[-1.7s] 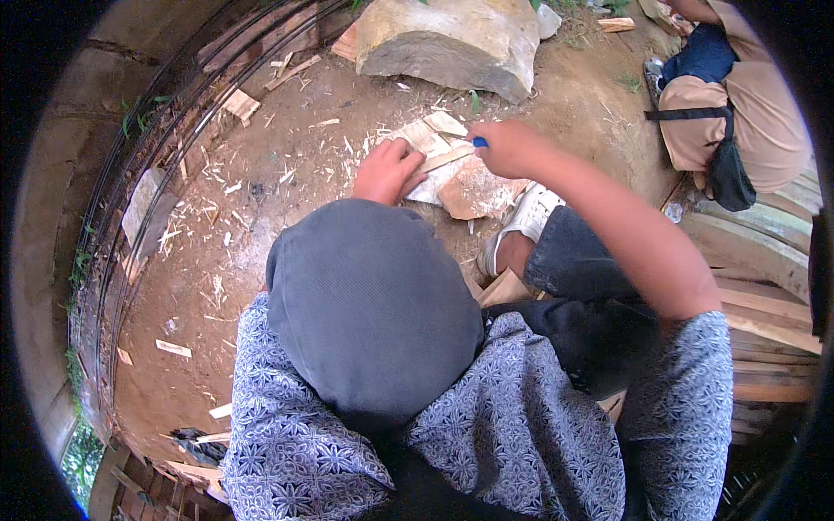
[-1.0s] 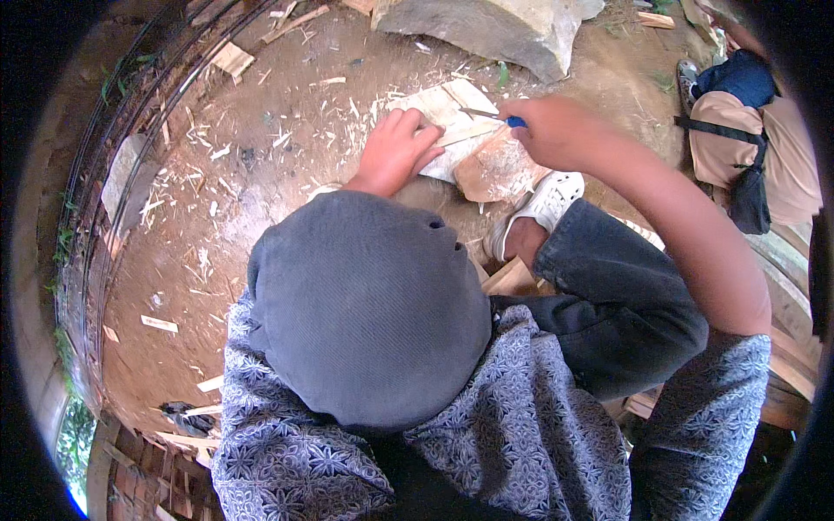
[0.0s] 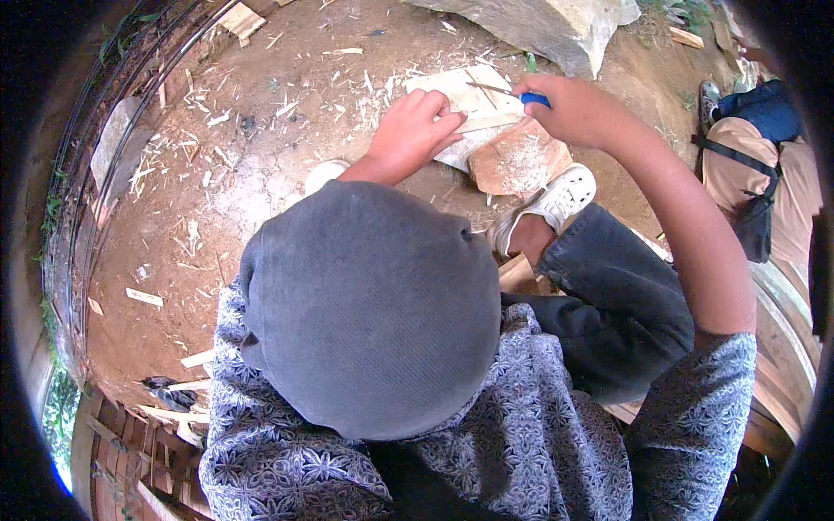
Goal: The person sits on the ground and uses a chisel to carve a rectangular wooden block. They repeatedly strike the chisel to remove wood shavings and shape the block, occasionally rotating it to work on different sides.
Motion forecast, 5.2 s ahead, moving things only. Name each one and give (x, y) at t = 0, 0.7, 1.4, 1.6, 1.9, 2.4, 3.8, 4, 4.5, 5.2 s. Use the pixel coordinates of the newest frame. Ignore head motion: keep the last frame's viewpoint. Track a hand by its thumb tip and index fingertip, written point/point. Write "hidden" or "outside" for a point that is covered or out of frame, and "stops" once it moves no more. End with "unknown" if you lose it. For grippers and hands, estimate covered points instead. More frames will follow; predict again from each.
blue-handled chisel: (521, 96) (532, 116) (531, 118) (512, 92) (529, 106) (530, 109) (532, 105) (524, 100) (529, 115) (534, 106)
right hand: (529, 106)/(521, 94) (545, 127)/(535, 115) (536, 132)/(529, 117) (520, 106)/(515, 94) (541, 121)/(534, 108) (540, 123)/(530, 110) (538, 121)/(535, 111) (537, 121)/(531, 111) (541, 124)/(537, 117) (544, 122)/(537, 112)

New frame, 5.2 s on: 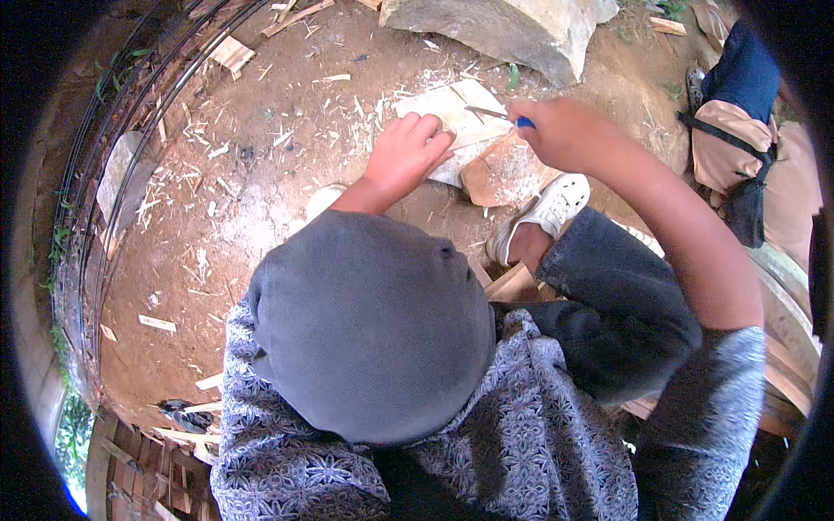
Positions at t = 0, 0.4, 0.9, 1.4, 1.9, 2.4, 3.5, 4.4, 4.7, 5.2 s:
blue-handled chisel: (516, 120) (498, 114) (499, 116) (474, 104) (552, 140) (537, 136) (532, 127) (526, 127) (524, 129) (528, 140)
left hand: (447, 160)/(447, 142) (444, 157)/(445, 139) (444, 160)/(445, 141) (446, 159)/(448, 138) (617, 368)/(571, 302) (661, 495)/(608, 428) (438, 104)/(396, 115) (440, 120)/(395, 112) (439, 120)/(393, 113) (420, 111)/(393, 107)
right hand: (527, 135)/(521, 126) (510, 127)/(505, 117) (514, 129)/(506, 119) (484, 121)/(478, 110) (559, 158)/(547, 136) (549, 156)/(535, 128) (562, 149)/(536, 123) (539, 134)/(525, 127) (538, 133)/(527, 128) (538, 149)/(530, 139)

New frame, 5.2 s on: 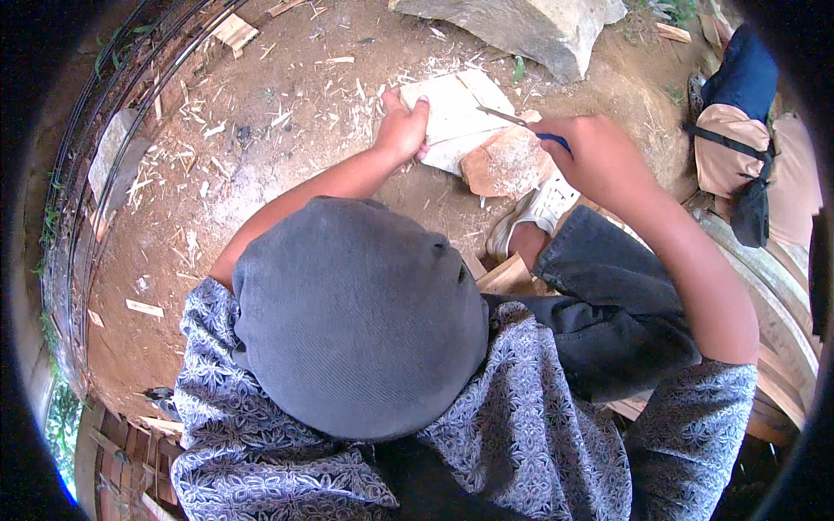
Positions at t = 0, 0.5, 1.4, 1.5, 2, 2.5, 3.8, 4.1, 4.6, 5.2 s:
blue-handled chisel: (534, 132) (526, 112) (525, 116) (527, 117) (493, 97) (518, 104) (509, 99) (525, 95) (560, 106) (563, 120)
left hand: (425, 97)/(397, 92) (422, 103)/(396, 99) (419, 103)/(397, 100) (422, 103)/(400, 99) (418, 102)/(401, 99) (421, 99)/(409, 96) (427, 93)/(409, 71) (514, 110)/(517, 61) (573, 101)/(564, 96) (578, 113)/(561, 113)
right hand: (545, 142)/(536, 131) (540, 119)/(529, 110) (539, 120)/(530, 110) (542, 123)/(533, 113) (513, 111)/(506, 103) (532, 113)/(526, 104) (529, 112)/(511, 93) (538, 95)/(535, 93) (600, 77)/(583, 108) (604, 79)/(591, 122)

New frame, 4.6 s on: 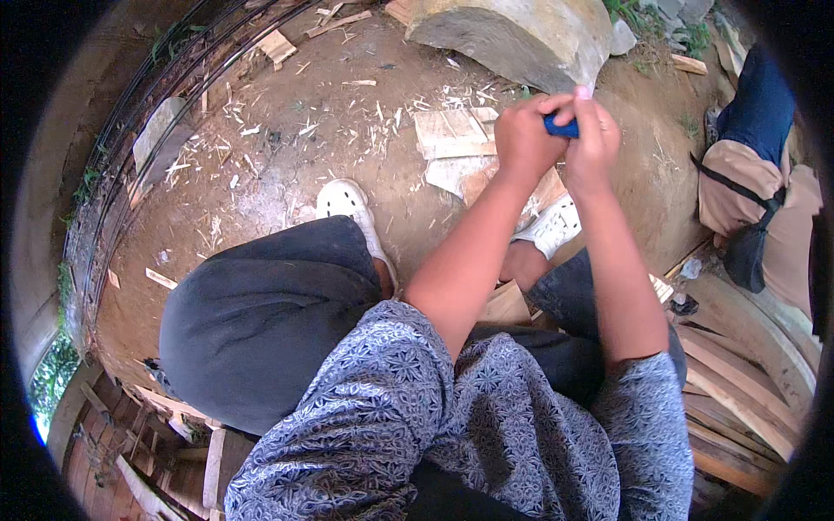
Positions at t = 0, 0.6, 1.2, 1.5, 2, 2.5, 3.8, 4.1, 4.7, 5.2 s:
blue-handled chisel: (550, 125) (551, 138) (540, 135) (541, 137) (544, 133) (542, 139) (540, 138) (534, 139) (534, 144) (540, 153)
left hand: (568, 122)/(558, 118) (571, 134)/(553, 133) (560, 124)/(541, 127) (561, 127)/(543, 126) (556, 127)/(543, 125) (557, 130)/(543, 130) (554, 132)/(543, 132) (554, 136)/(538, 134) (554, 137)/(539, 136) (554, 146)/(543, 141)
right hand: (581, 91)/(568, 124) (584, 91)/(572, 135) (568, 86)/(557, 130) (571, 88)/(559, 129) (572, 91)/(561, 130) (567, 90)/(557, 133) (565, 93)/(559, 132) (558, 92)/(546, 132) (555, 94)/(544, 128) (563, 107)/(555, 144)

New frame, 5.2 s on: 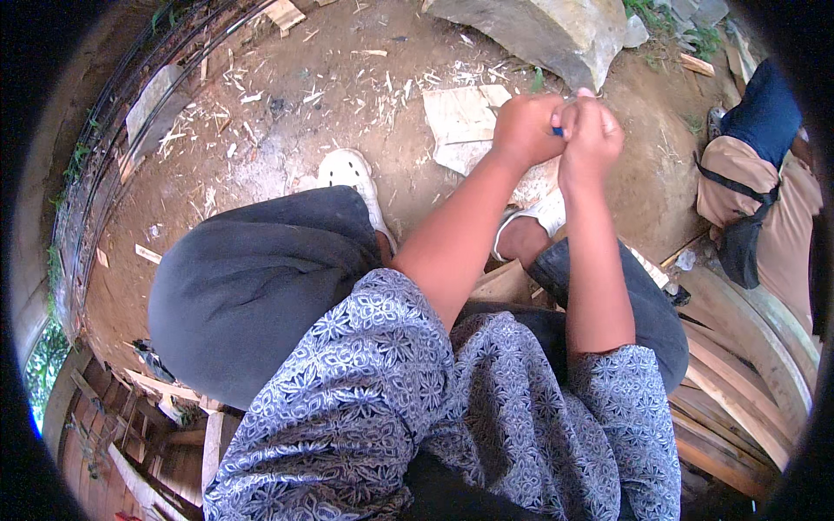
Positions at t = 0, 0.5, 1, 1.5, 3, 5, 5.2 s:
blue-handled chisel: (555, 130) (552, 127) (535, 118) (559, 123) (557, 110) (558, 109) (530, 103)
left hand: (567, 125)/(556, 120) (565, 125)/(555, 119) (550, 120)/(540, 113) (565, 121)/(556, 116) (566, 108)/(555, 104) (565, 105)/(560, 79) (548, 100)/(544, 83)
right hand: (584, 88)/(573, 122) (580, 88)/(574, 120) (559, 83)/(552, 113) (582, 84)/(570, 114) (585, 75)/(576, 104) (579, 67)/(566, 88) (552, 71)/(542, 92)

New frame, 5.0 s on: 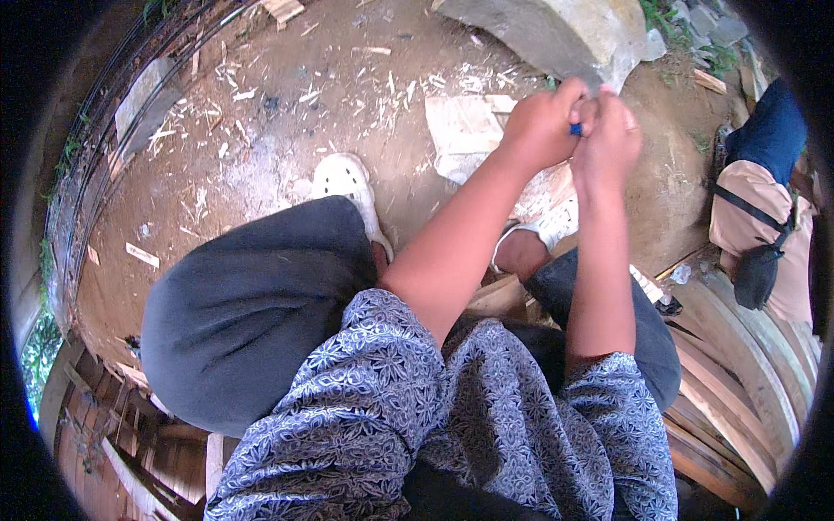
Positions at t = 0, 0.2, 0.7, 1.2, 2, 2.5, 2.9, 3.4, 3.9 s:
blue-handled chisel: (572, 129) (542, 119) (579, 128) (546, 120) (532, 128) (538, 138) (545, 149) (547, 140) (554, 138)
pale rectangular wooden block: (469, 124) (469, 124) (469, 124) (469, 124) (492, 126) (494, 120) (473, 123) stops
left hand: (578, 123)/(576, 95) (561, 117)/(559, 99) (581, 125)/(584, 101) (550, 130)/(547, 113) (499, 138)/(484, 115) (499, 139)/(482, 107) (547, 149)/(547, 129) (555, 134)/(543, 133) (562, 127)/(547, 128)
right hand: (599, 87)/(584, 110) (570, 89)/(557, 111) (614, 90)/(599, 118) (593, 89)/(578, 112) (578, 93)/(556, 119) (579, 117)/(554, 141) (589, 127)/(567, 156) (580, 104)/(566, 136) (577, 97)/(566, 125)

